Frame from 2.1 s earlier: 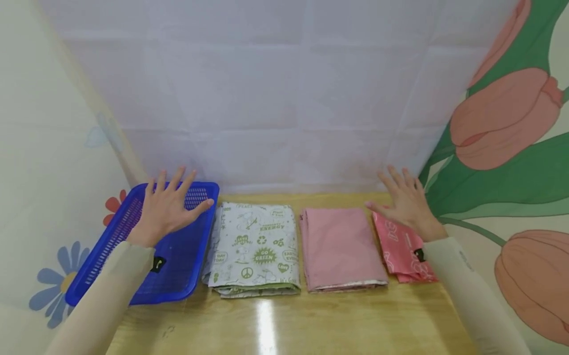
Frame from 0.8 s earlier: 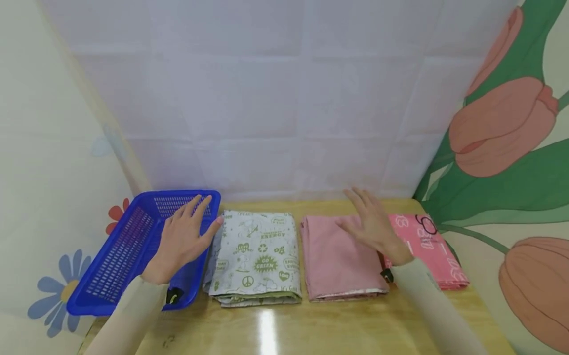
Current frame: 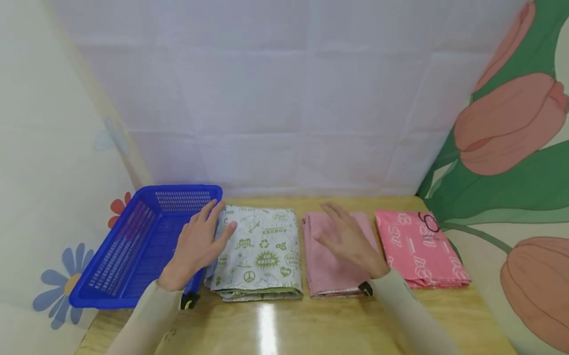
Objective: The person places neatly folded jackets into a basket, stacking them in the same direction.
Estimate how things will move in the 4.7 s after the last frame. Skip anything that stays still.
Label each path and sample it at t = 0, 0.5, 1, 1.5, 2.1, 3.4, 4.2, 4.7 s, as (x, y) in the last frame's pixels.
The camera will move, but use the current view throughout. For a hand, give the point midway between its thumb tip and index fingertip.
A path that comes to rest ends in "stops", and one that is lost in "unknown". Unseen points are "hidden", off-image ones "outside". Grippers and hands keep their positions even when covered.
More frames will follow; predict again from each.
left hand: (220, 211) (227, 218) (236, 229) (241, 236) (235, 240) (237, 242) (237, 239) (237, 235)
right hand: (308, 217) (299, 224) (287, 233) (276, 242) (270, 247) (271, 245) (273, 242) (274, 237)

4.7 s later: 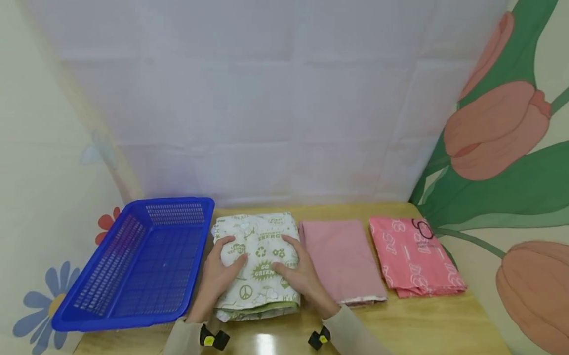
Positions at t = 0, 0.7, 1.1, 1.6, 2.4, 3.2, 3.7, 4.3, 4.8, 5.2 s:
folded white jacket with green print: (257, 263) (254, 261) (251, 257) (240, 251) (210, 247) (180, 243) (160, 246) (148, 250) (142, 256) (145, 258)
left hand: (230, 246) (225, 240) (221, 235) (207, 230) (176, 226) (147, 222) (127, 227) (113, 229) (108, 235) (114, 239)
right hand: (267, 248) (267, 241) (268, 240) (261, 234) (232, 230) (202, 227) (184, 229) (166, 235) (160, 244) (158, 249)

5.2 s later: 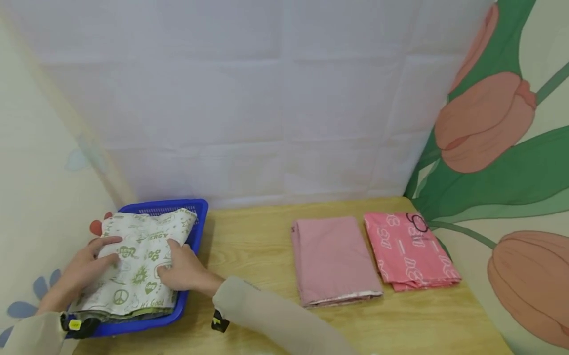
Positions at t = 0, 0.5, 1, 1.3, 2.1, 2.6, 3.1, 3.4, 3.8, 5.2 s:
left hand: (107, 243) (106, 241) (113, 239) (125, 237) (156, 233) (183, 237) (201, 237) (213, 236) (234, 241) (278, 245)
right hand: (151, 252) (149, 256) (153, 254) (163, 250) (198, 246) (220, 244) (257, 238) (272, 235) (291, 233) (332, 238)

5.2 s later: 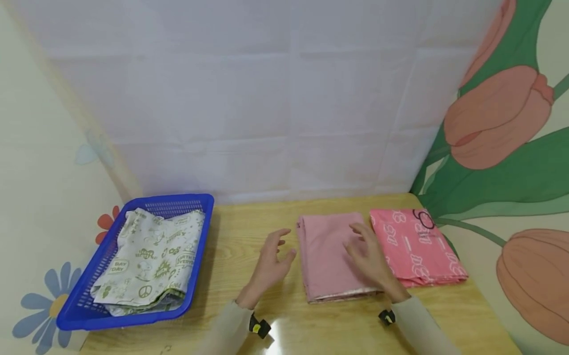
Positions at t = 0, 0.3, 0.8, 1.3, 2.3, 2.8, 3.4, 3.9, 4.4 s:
folded plain light pink jacket: (339, 255) (339, 255) (339, 255) (339, 255) (337, 256) (336, 254) (332, 255) (321, 257) (310, 253)
left hand: (284, 241) (293, 243) (303, 251) (306, 251) (308, 248) (307, 246) (302, 245) (291, 248) (280, 241)
right hand: (338, 234) (342, 237) (343, 241) (341, 244) (344, 241) (345, 241) (343, 241) (336, 244) (327, 240)

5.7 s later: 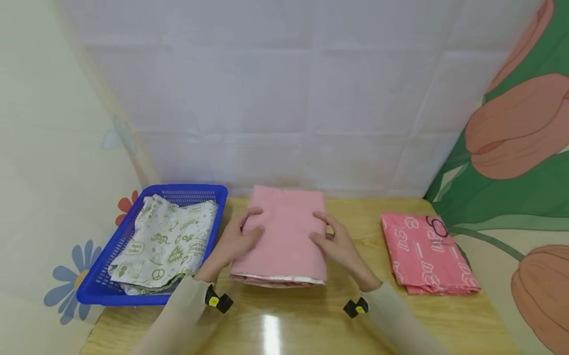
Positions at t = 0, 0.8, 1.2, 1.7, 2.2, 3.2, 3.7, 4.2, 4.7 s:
folded plain light pink jacket: (283, 235) (256, 229) (240, 226) (222, 222) (203, 221) (170, 226) (160, 230) (159, 239) (161, 241)
left hand: (253, 219) (226, 212) (210, 206) (192, 203) (175, 202) (136, 206) (127, 210) (130, 221) (132, 209)
right hand: (302, 224) (278, 217) (262, 214) (244, 212) (225, 211) (190, 214) (181, 219) (182, 223) (185, 221)

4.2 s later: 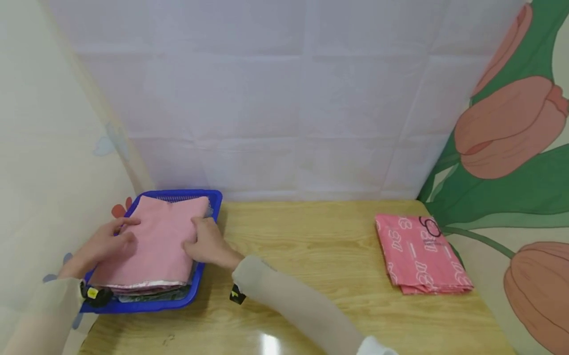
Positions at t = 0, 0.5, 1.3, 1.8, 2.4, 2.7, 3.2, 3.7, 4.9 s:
left hand: (126, 227) (129, 215) (161, 215) (184, 214) (208, 209) (222, 206) (249, 205) (280, 208) (349, 224)
right hand: (178, 228) (181, 226) (205, 222) (230, 219) (272, 212) (291, 210) (322, 209) (350, 210) (410, 221)

